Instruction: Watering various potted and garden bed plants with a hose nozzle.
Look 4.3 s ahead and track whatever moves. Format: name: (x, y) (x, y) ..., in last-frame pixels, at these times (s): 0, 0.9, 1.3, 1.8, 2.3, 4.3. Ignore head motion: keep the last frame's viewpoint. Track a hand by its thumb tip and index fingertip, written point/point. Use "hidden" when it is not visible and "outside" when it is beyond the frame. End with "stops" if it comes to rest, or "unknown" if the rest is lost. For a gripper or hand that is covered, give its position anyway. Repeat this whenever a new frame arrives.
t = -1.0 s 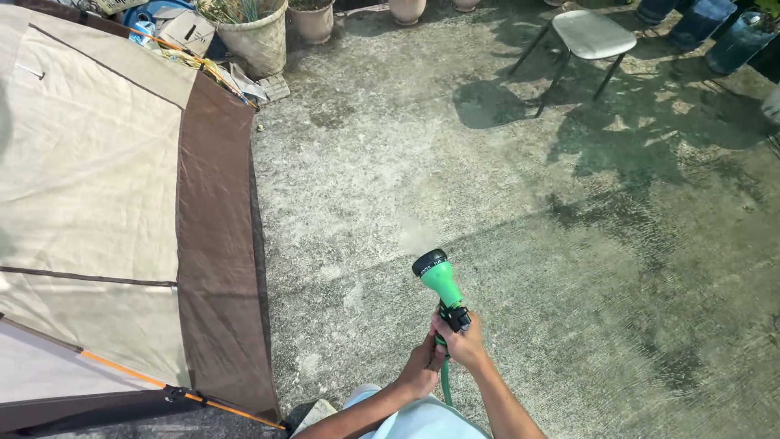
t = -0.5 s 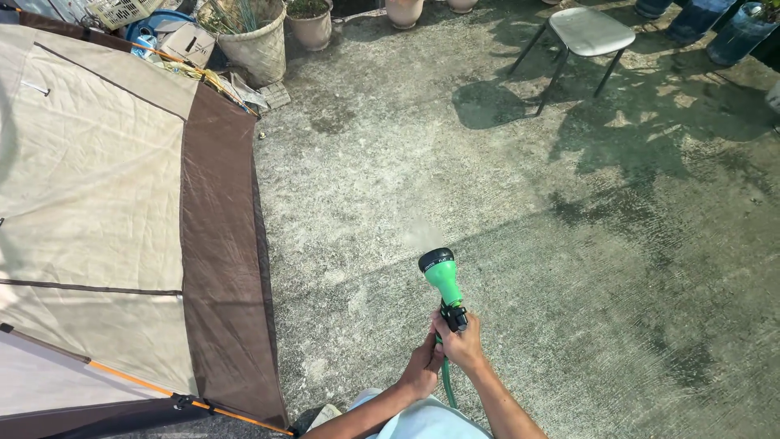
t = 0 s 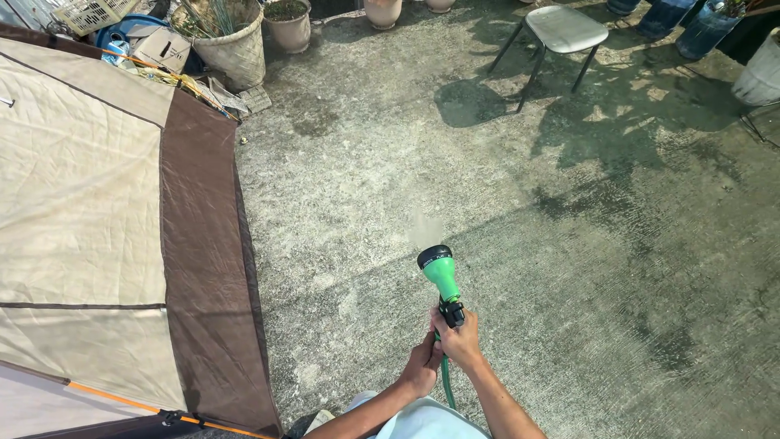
green and black spray nozzle: (441, 277) (515, 331) outside outside outside hidden
green garden hose: (447, 384) (501, 432) outside outside outside hidden
left hand: (442, 340)/(444, 324) (491, 355)/(493, 360) outside outside unknown
right hand: (433, 311)/(434, 316) (502, 362)/(509, 359) outside outside outside unknown

